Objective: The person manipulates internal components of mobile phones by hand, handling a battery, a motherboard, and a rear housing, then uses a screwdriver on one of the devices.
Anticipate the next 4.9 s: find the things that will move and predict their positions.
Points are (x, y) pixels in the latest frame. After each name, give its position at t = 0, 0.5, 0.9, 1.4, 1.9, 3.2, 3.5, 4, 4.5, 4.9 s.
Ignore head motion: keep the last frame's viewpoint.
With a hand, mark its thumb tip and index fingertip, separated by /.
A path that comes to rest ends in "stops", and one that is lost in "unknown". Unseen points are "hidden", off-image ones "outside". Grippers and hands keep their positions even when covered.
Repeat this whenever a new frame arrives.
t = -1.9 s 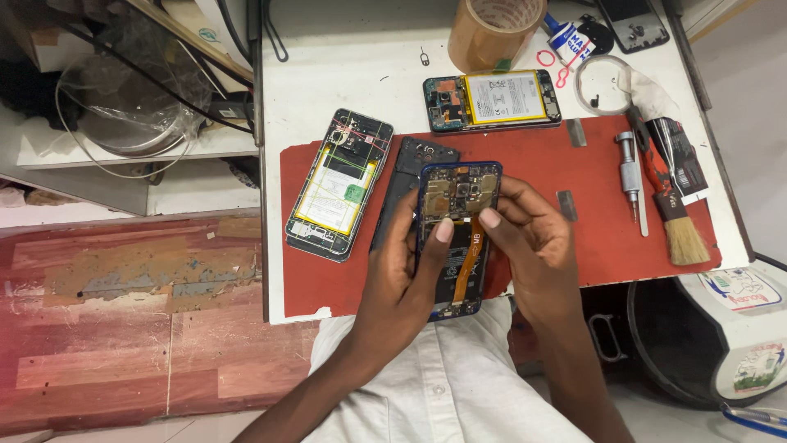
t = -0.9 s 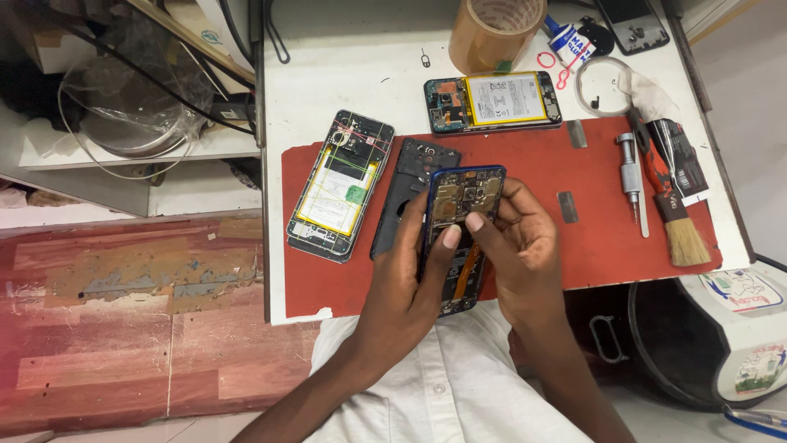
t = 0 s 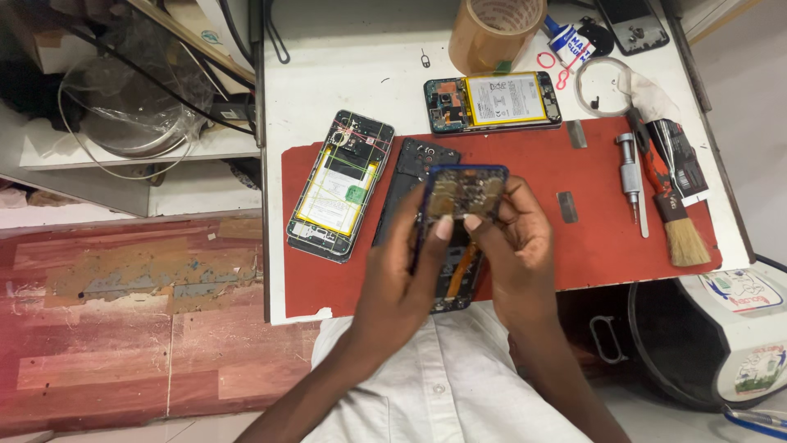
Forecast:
blue phone with exposed battery and orange flex cable: (460, 239) (413, 204) (509, 205) (495, 201) stops
small black bottom speaker cover: hidden hidden (427, 188) (427, 188) (427, 188) (427, 188) (427, 188) (427, 188) (429, 193) (518, 212)
left hand: (443, 229)/(439, 186) (402, 186)/(375, 155) (356, 183)/(357, 153) (405, 215)/(400, 203) (413, 216)/(410, 201) (468, 282)/(472, 260) (466, 286)/(476, 267) (468, 291)/(477, 267) (466, 293)/(489, 263) (472, 289)/(484, 264)
right hand: (469, 216)/(478, 183) (481, 239)/(458, 217) (553, 227)/(542, 208) (538, 233)/(545, 221) (534, 219)/(540, 214) (506, 255)/(505, 244) (508, 246)/(511, 230) (501, 213)/(506, 197) (439, 202)/(447, 182) (537, 219)/(531, 200)

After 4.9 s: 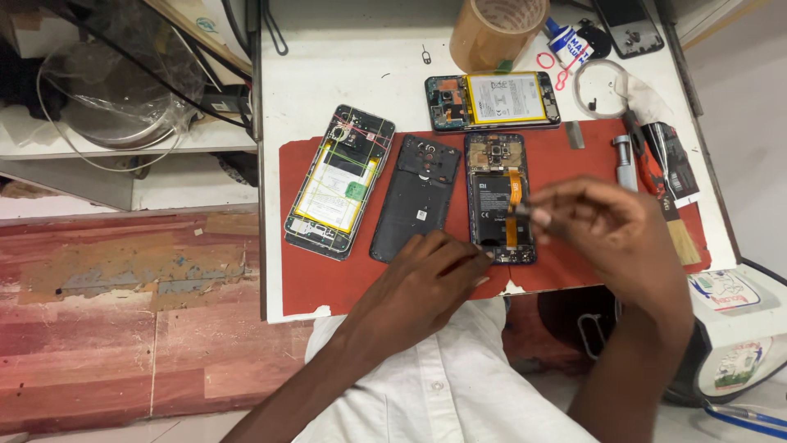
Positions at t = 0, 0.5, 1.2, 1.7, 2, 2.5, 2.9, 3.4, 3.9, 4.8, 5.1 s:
small black bottom speaker cover: (521, 212) (511, 256) stops
left hand: (473, 288)/(486, 263) (477, 288)/(488, 265) (480, 289)/(487, 264) (459, 290)/(500, 263) (458, 289)/(496, 259) (450, 294)/(490, 262) (453, 293)/(492, 259) (466, 296)/(491, 261) (450, 289)/(500, 256) (433, 223)/(438, 192) (416, 193)/(430, 142)
right hand: (540, 219)/(535, 200) (540, 256)/(533, 246) (533, 255)/(531, 243) (527, 256)/(533, 244) (542, 250)/(542, 238) (535, 256)/(537, 243) (531, 265)/(538, 257) (547, 259)/(541, 264) (709, 232)/(692, 224) (525, 263)/(536, 228) (524, 253)/(534, 226)

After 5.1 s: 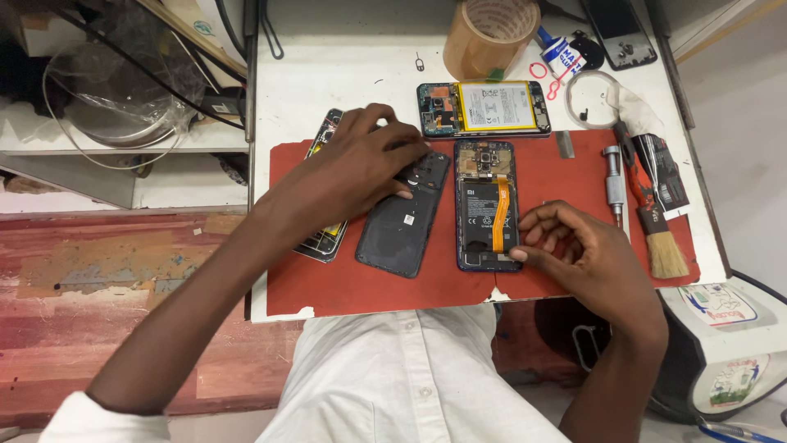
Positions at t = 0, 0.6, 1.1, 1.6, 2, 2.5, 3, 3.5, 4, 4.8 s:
blue phone with exposed battery and orange flex cable: (487, 206) (487, 206) (487, 206) (487, 206) (487, 206) (494, 205) (490, 227) stops
black motherboard cover with camera lenses: (423, 170) (417, 165) (417, 162) (428, 143) (472, 204) (549, 222) (548, 245) (513, 176) (490, 183) (487, 185)
small black bottom speaker cover: (488, 261) (488, 261) (488, 261) (488, 261) (494, 260) (502, 260) (503, 285) stops
dark gray phone back panel: (403, 214) (406, 209) (406, 208) (414, 198) stops
left hand: (407, 195)/(422, 145) (405, 185)/(418, 134) (401, 182)/(422, 136) (406, 173)/(402, 152) (443, 211)/(467, 213) (515, 298)/(499, 223) (538, 350)/(525, 246) (457, 213)/(453, 172) (470, 237)/(465, 192) (491, 312)/(491, 240)
right hand: (513, 257)/(523, 230) (519, 249)/(523, 227) (521, 248)/(523, 227) (537, 218)/(541, 204) (490, 219)/(499, 186) (572, 215)/(563, 201) (567, 235)/(551, 226) (534, 167)/(519, 153) (503, 168)/(494, 154) (502, 172)/(504, 159)

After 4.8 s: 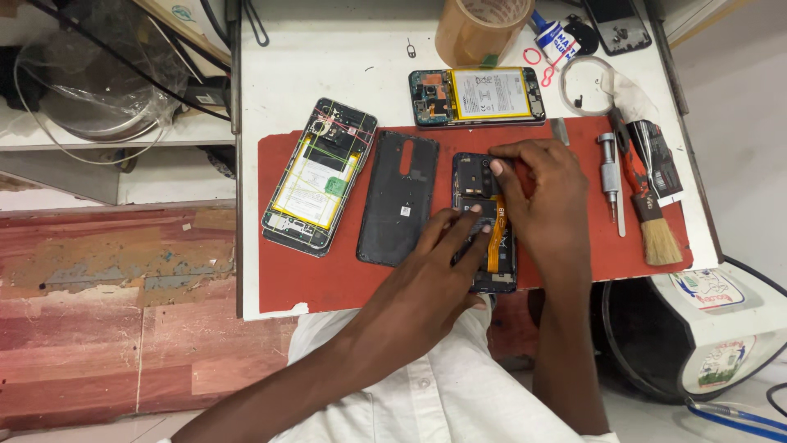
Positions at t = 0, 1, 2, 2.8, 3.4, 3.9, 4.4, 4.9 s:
blue phone with exposed battery and orange flex cable: (483, 223) (483, 223) (483, 223) (499, 240) (511, 214) (515, 220) (515, 228) (526, 233)
black motherboard cover with camera lenses: (481, 175) (482, 174) (481, 175) (513, 197) (526, 186) (529, 189) (529, 188) (547, 186)
small black bottom speaker cover: (494, 282) (494, 282) (494, 282) (480, 307) hidden hidden (489, 296) (500, 308)
left hand: (485, 305)/(485, 232) (505, 286)/(454, 189) (499, 285)/(452, 189) (481, 191)/(483, 164) (485, 177)/(492, 148) (491, 175)/(496, 145) (493, 175)/(497, 142) (513, 206)/(486, 219)
right hand: (496, 161)/(498, 149) (501, 170)/(499, 148) (496, 167)/(500, 154) (543, 187)/(539, 164) (570, 181)/(541, 165) (573, 178)/(544, 172) (586, 179)/(556, 164) (605, 170)/(564, 156)

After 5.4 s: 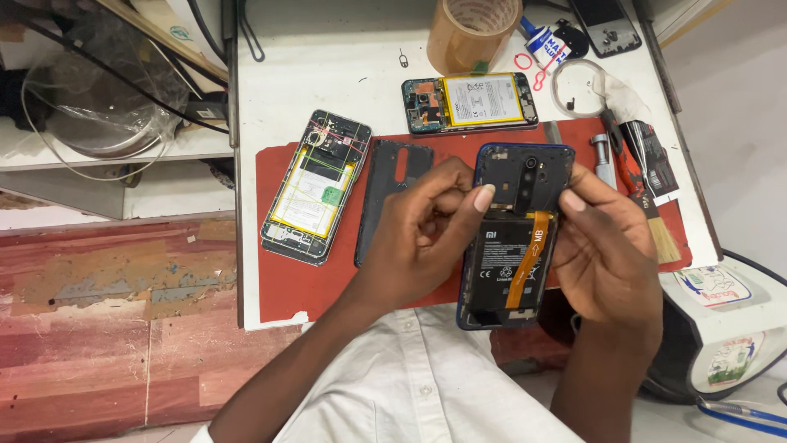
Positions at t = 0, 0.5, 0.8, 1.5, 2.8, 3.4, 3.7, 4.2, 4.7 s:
blue phone with exposed battery and orange flex cable: (513, 236) (515, 236) (511, 243) (531, 245) (521, 251) (515, 241) (509, 242) (505, 243) (511, 249)
black motherboard cover with camera lenses: (523, 181) (524, 178) (518, 184) (546, 203) (522, 195) (524, 192) (518, 194) stops
small black bottom speaker cover: (499, 317) (505, 321) (503, 327) (497, 308) (517, 330) (498, 314) (492, 312) (486, 318) (502, 325)
left hand: (486, 197)/(473, 212) (471, 205)/(477, 209) (474, 212)/(473, 220) (498, 234)/(495, 225) (493, 207)/(489, 229) (485, 219)/(485, 213) (482, 220)/(481, 215) (480, 220)/(475, 213) (491, 217)/(489, 221)
right hand: (576, 194)/(543, 161) (569, 197)/(550, 160) (562, 199)/(544, 163) (610, 186)/(580, 206) (564, 182)/(530, 190) (569, 185)/(539, 182) (559, 186)/(531, 182) (556, 188)/(529, 178) (561, 184)/(531, 183)

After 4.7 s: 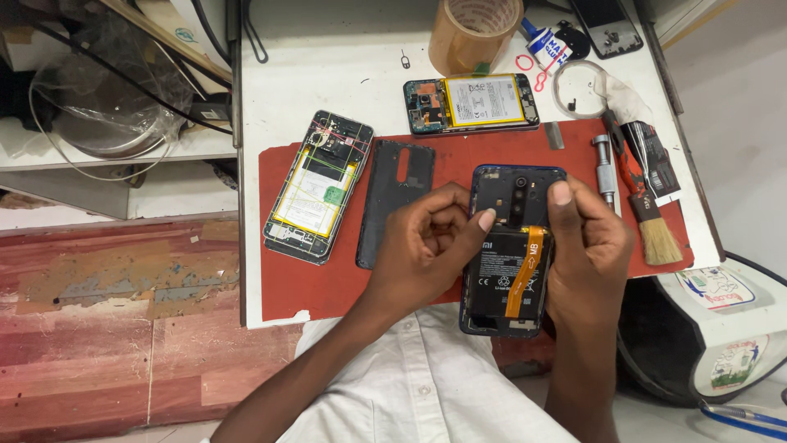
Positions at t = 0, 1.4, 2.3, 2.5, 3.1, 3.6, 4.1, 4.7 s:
blue phone with exposed battery and orange flex cable: (509, 249) (494, 207) (477, 210) stops
black motherboard cover with camera lenses: (516, 197) (495, 162) (483, 164) stops
small black bottom speaker cover: (500, 325) (491, 263) (475, 266) stops
silver precision screwdriver: (606, 176) (606, 176) (617, 144) (518, 176) (447, 195) (526, 145) (496, 153) (491, 155)
left hand: (490, 218)/(489, 222) (388, 169)/(382, 180) (406, 256)/(386, 202) (405, 256)/(376, 201) (404, 258)/(377, 203) (418, 249)/(405, 220) (442, 254)/(435, 233) (440, 255)/(432, 235)
right hand: (561, 185)/(531, 184) (528, 143)/(532, 147) (606, 163)/(620, 158) (535, 175)/(569, 135) (465, 199)/(497, 139) (538, 145)/(583, 108) (505, 149)/(549, 110) (502, 150)/(549, 105)

